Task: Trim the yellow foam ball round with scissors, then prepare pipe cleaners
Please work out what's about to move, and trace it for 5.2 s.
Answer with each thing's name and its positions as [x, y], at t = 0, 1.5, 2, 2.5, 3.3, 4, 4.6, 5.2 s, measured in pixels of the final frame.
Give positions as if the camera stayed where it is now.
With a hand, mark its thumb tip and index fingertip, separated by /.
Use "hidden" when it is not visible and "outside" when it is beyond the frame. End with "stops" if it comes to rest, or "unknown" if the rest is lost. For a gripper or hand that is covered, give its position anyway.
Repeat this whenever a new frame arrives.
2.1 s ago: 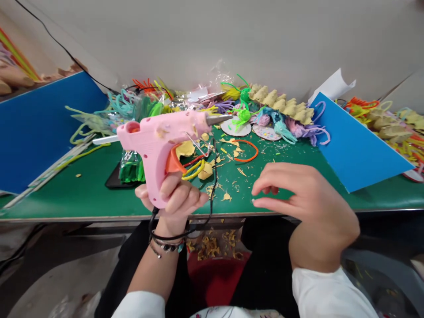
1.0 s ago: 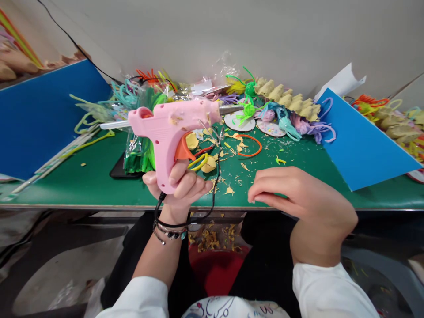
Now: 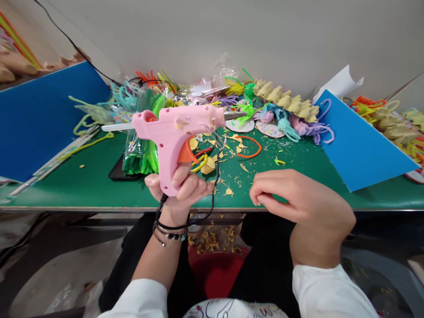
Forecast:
pink hot glue gun: [172, 132] [164, 134] [154, 131] [150, 129] [149, 128] [152, 127] stops
left hand: [152, 150]/[174, 184] [142, 164]/[170, 190] [124, 161]/[162, 189] [134, 179]/[162, 190] [135, 180]/[163, 187] [144, 168]/[167, 187] [136, 170]/[165, 190] [130, 162]/[165, 187]
right hand: [255, 196]/[260, 211] [254, 211]/[259, 239] [216, 229]/[225, 238] [243, 165]/[242, 178] [255, 147]/[253, 167] [260, 161]/[279, 161] [262, 153]/[272, 163] [260, 166]/[252, 171]

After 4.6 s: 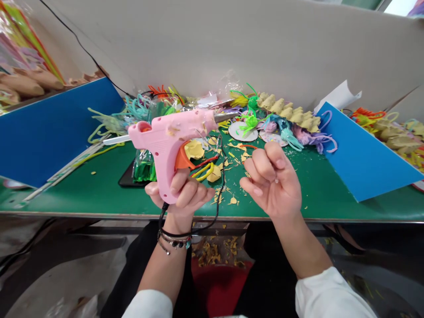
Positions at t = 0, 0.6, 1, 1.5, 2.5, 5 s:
pink hot glue gun: [168, 138] [167, 138] [193, 148] [238, 176] [235, 167] [332, 158]
left hand: [152, 177]/[176, 197] [146, 170]/[175, 194] [182, 194]/[191, 198] [232, 208]/[225, 209] [229, 204]/[224, 205] [334, 174]/[327, 172]
right hand: [274, 162]/[281, 171] [273, 174]/[265, 179] [248, 217]/[244, 228] [289, 156]/[291, 153] [287, 149]/[293, 147] unknown

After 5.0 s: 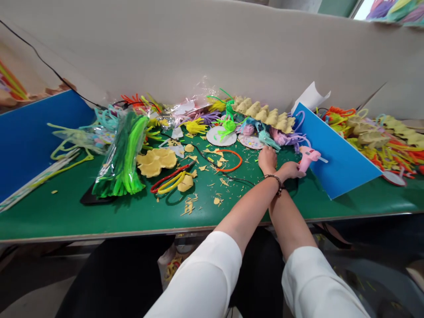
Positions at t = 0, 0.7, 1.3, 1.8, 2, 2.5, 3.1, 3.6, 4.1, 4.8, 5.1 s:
pink hot glue gun: [307, 158] hidden hidden [297, 159] stops

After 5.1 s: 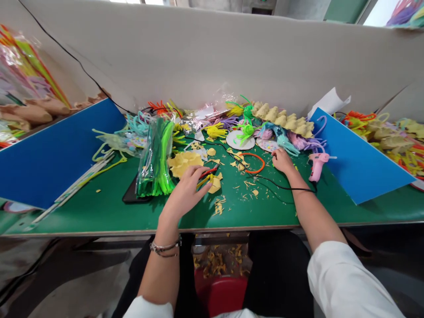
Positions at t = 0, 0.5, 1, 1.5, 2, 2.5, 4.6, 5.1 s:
clear bag of green pipe cleaners: [156, 157] [156, 157] [156, 157] [156, 157] [156, 157] [156, 157] [243, 159] [244, 159]
left hand: [211, 181]/[210, 169] [208, 182]/[207, 170] [211, 185]/[211, 174] [208, 186]/[206, 174] [210, 188]/[206, 180] [210, 190]/[206, 180] [240, 150]/[240, 153] [238, 149]/[240, 151]

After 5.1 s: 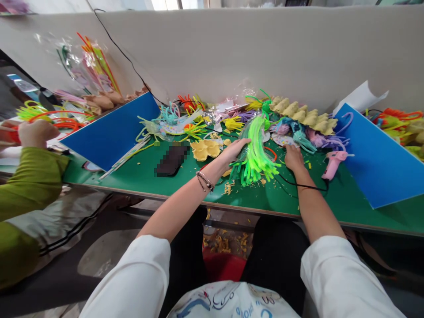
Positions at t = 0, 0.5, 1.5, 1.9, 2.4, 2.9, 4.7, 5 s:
clear bag of green pipe cleaners: [254, 148] [252, 148] [250, 148] [250, 147] [250, 149] [251, 148] hidden [239, 124]
right hand: [287, 153]/[283, 146] [288, 153]/[282, 147] [285, 151]/[281, 144] [285, 149]/[279, 144] [280, 150]/[275, 144] [279, 150]/[275, 143] [277, 154]/[273, 148] [280, 154]/[275, 146]

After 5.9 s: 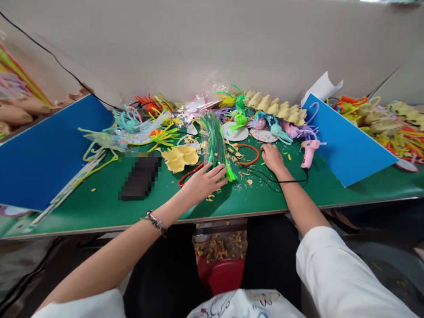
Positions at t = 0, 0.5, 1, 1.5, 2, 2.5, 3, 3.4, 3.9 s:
left hand: [216, 185]/[227, 182] [222, 184]/[231, 177] [223, 184]/[233, 173] [222, 178]/[230, 163] [224, 180]/[231, 165] [223, 180]/[230, 166] [224, 182]/[231, 166] [236, 190]/[240, 175] [292, 271]/[301, 240]
right hand: [264, 152]/[259, 151] [268, 153]/[261, 151] [269, 153]/[265, 149] [271, 146]/[272, 143] [272, 143]/[272, 141] [271, 143]/[270, 142] [271, 144]/[269, 144] [273, 166]/[269, 163] [278, 200]/[260, 177]

